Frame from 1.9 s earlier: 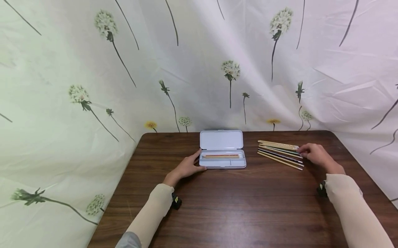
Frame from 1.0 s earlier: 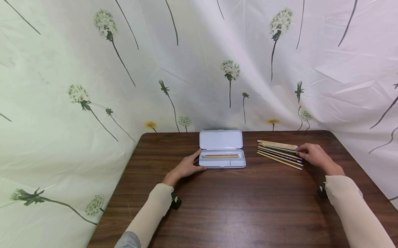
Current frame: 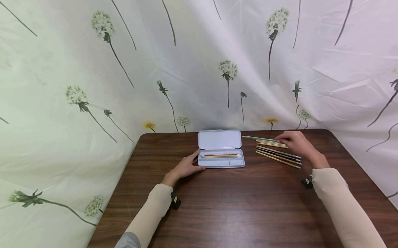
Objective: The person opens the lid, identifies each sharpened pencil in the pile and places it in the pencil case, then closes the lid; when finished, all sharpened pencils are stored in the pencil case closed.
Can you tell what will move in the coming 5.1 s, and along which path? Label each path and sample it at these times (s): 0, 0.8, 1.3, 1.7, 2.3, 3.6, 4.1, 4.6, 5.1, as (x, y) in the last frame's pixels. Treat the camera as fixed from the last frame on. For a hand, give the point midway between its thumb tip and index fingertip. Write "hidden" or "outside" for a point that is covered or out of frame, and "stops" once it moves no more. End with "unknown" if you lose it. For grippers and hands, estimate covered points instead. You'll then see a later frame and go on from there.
green pencil: (261, 138) (225, 138) (221, 147) (219, 152) stops
right hand: (268, 141) (233, 137) (227, 143) (225, 148) (225, 152) (249, 137) (273, 137) (282, 142) (283, 146)

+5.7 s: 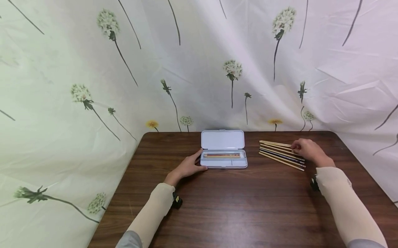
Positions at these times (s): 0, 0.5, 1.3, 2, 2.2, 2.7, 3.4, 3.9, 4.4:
yellow wooden pencil: (279, 146) (279, 146) (271, 140) (237, 136) (230, 138) (221, 148) (221, 154) stops
right hand: (284, 149) (284, 150) (273, 142) (242, 137) (235, 138) (225, 146) (225, 152) (226, 153) (234, 140)

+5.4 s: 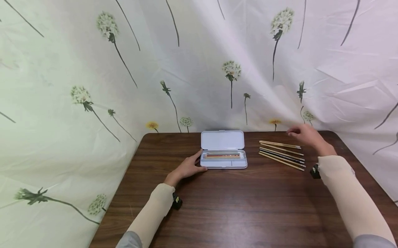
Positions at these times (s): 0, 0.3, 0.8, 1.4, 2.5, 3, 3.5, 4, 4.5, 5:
yellow wooden pencil: (280, 144) (280, 144) (279, 144) (279, 142) (265, 132) (245, 134) (229, 142) (223, 150) (222, 155) (221, 155)
right hand: (279, 134) (284, 139) (285, 146) (285, 146) (273, 135) (253, 134) (238, 140) (231, 148) (229, 154) (228, 155)

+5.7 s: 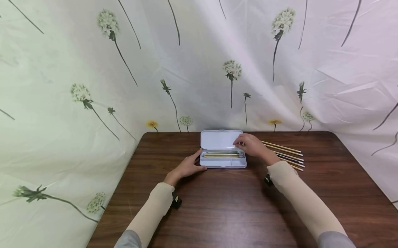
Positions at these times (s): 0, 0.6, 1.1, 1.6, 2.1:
light blue hinged pencil case: (223, 149) (223, 149) (222, 151) (223, 157) (223, 158)
right hand: (226, 145) (221, 132) (218, 137) (211, 161) (211, 166)

